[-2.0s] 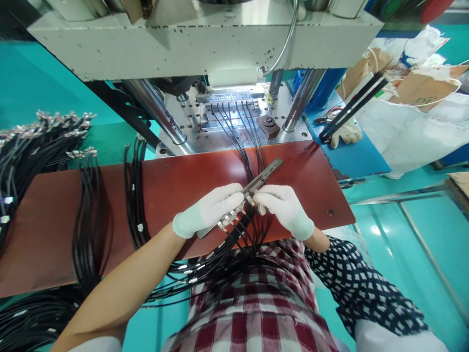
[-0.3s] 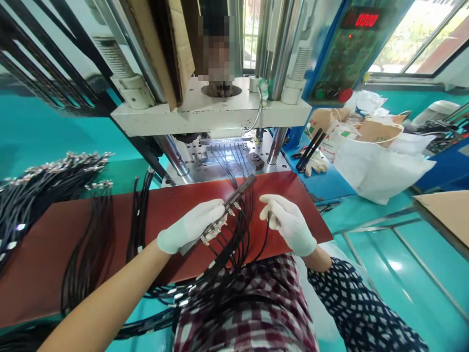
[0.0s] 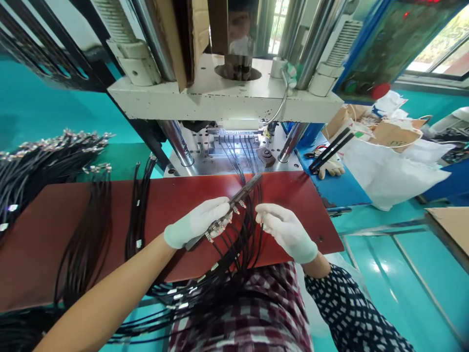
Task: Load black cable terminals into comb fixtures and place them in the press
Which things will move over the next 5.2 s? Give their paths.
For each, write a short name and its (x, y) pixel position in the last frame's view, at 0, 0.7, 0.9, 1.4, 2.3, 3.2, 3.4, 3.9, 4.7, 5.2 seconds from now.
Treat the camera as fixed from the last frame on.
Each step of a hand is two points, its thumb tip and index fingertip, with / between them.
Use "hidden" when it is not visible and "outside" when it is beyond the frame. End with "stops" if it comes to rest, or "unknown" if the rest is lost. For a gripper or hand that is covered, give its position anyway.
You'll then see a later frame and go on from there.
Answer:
metal comb fixture bar: (229, 206) (214, 207) (215, 207) (217, 209) (222, 210) (220, 210) (220, 210) (217, 213) (211, 214) (209, 212)
bunch of black cables with terminals: (227, 259) (210, 254) (211, 253) (213, 254) (216, 254) (213, 255) (213, 256) (208, 263) (201, 266) (197, 264)
single black cable with terminal: (260, 238) (255, 229) (256, 228) (258, 229) (260, 230) hidden hidden hidden hidden hidden
left hand: (230, 205)/(232, 217) (227, 209)/(224, 222) (227, 210)/(222, 222) (229, 210)/(225, 224) (231, 212)/(225, 226) (232, 215)/(224, 225) (232, 215)/(224, 225) (232, 215)/(223, 225) stops
right hand: (262, 214)/(255, 210) (245, 207)/(250, 217) (243, 207)/(250, 218) (246, 209)/(251, 218) (247, 209)/(251, 217) (251, 210)/(254, 220) (252, 211)/(253, 220) (248, 215)/(250, 220) (240, 220)/(242, 220) (234, 225)/(235, 227)

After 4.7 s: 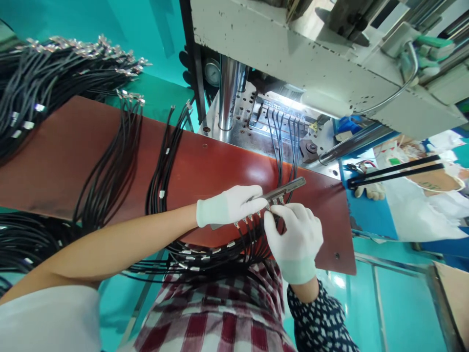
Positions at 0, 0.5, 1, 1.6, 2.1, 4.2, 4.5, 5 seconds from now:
metal comb fixture bar: (264, 199) (263, 198) (265, 198) (263, 196) (266, 199) (280, 194) stops
metal comb fixture bar: (283, 117) (283, 117) (283, 117) (283, 117) (283, 117) (277, 132) (274, 160) (275, 163)
bunch of black cables with terminals: (240, 252) (237, 250) (235, 253) (225, 259) (245, 252) (284, 230) stops
bunch of black cables with terminals: (287, 161) (287, 161) (287, 161) (287, 161) (287, 161) hidden (229, 240) (206, 205)
left hand: (267, 201)/(251, 207) (267, 200)/(251, 207) (267, 199)/(253, 208) (264, 197)/(251, 205) (278, 208)/(260, 211) (353, 220)/(315, 243) (232, 166)/(228, 200) (201, 154)/(195, 144)
right hand: (271, 211)/(272, 211) (263, 213)/(262, 216) (254, 222)/(254, 219) (241, 225)/(240, 228) (297, 197)/(285, 193) (295, 142)/(284, 137) (281, 165)/(280, 168) (274, 169)/(278, 169)

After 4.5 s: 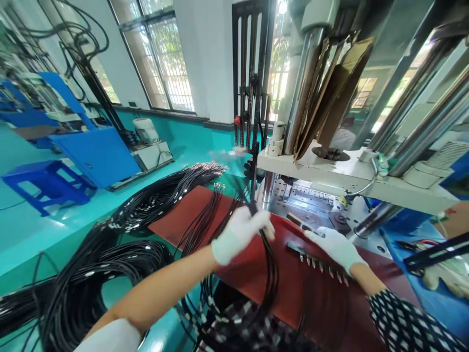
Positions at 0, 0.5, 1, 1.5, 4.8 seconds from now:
metal comb fixture bar: (305, 227) (306, 229) (305, 231) (305, 233) (308, 236)
bunch of black cables with terminals: (267, 259) (248, 260) hidden hidden hidden
left hand: (270, 218)/(268, 237) (250, 217)/(246, 210) unknown

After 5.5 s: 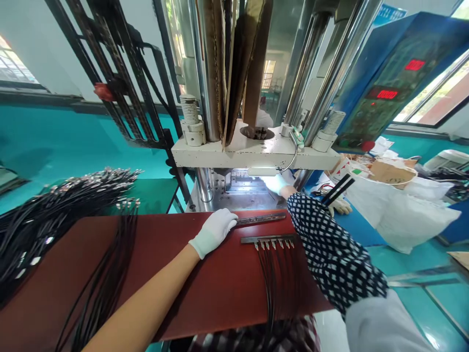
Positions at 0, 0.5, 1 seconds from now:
bunch of black cables with terminals: (278, 286) (278, 286) (298, 291)
left hand: (236, 219)/(237, 221) (235, 225)/(235, 222) (273, 238)/(269, 233)

